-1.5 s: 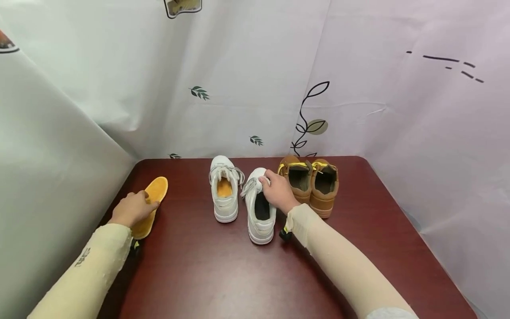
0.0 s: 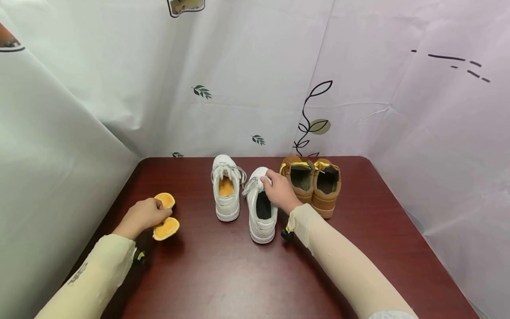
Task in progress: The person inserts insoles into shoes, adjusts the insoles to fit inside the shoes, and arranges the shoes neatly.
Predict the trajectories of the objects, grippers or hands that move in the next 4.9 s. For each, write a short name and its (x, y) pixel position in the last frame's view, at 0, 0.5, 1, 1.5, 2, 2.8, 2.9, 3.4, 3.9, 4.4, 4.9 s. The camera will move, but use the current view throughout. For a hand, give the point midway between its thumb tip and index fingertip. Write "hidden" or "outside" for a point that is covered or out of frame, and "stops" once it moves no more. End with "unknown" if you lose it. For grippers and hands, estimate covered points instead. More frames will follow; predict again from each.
yellow insole: (166, 219) (180, 226) (221, 239) (257, 227) (265, 216) (265, 220) (265, 223) (268, 225) (265, 224) (268, 220) (268, 204)
left hand: (158, 217) (174, 220) (217, 232) (250, 226) (256, 217) (262, 213) (265, 214) (266, 217) (264, 215) (272, 220) (267, 212)

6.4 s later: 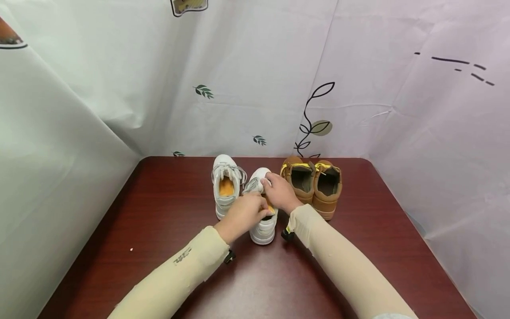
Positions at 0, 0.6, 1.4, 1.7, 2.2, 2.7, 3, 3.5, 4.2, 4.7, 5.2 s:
yellow insole: (270, 209) (266, 208) (264, 207) (263, 206) (263, 207) (263, 207) (263, 207) (264, 210) (270, 226) (268, 234) (250, 218)
white sneaker: (262, 205) (262, 204) (262, 204) (261, 204) (260, 205) (262, 205) (262, 205) (263, 202) (270, 203) (267, 206) (244, 188)
left hand: (266, 214) (270, 222) (260, 235) (260, 235) (263, 233) (253, 223) (242, 219) (242, 214) (247, 215) (246, 221) (226, 210)
right hand: (261, 184) (261, 184) (261, 185) (263, 185) (265, 190) (263, 216) (257, 236) (258, 244) (259, 257) (264, 263) (250, 249)

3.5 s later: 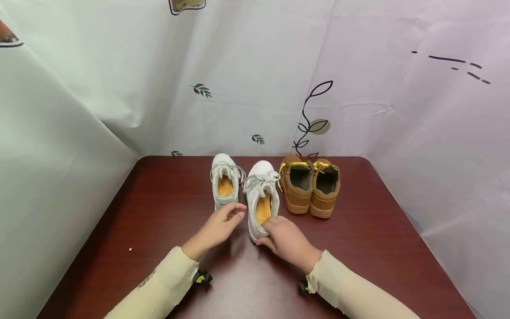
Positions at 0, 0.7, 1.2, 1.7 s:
yellow insole: (264, 209) (269, 224) (268, 232) (250, 217)
white sneaker: (262, 201) (269, 202) (266, 204) (244, 187)
left hand: (242, 213) (247, 214) (246, 220) (225, 209)
right hand: (258, 243) (259, 255) (264, 262) (250, 248)

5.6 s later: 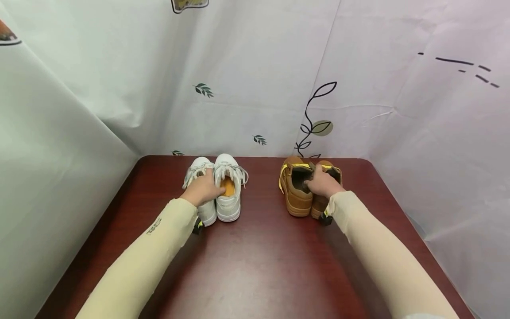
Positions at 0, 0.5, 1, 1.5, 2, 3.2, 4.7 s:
white sneaker: (202, 190) (201, 190) (201, 190) (201, 190) (201, 190) (200, 189) (217, 187)
white sneaker: (228, 187) (228, 188) (228, 188) (228, 188) (228, 188) (228, 187) (242, 186)
pair of brown shoes: (312, 187) (312, 187) (312, 187) (312, 187) (312, 188) (312, 187) (297, 189)
left hand: (212, 181) (213, 181) (213, 181) (213, 181) (213, 181) (213, 181) (229, 178)
right hand: (310, 173) (312, 175) (312, 177) (313, 177) (312, 177) (312, 177) (293, 175)

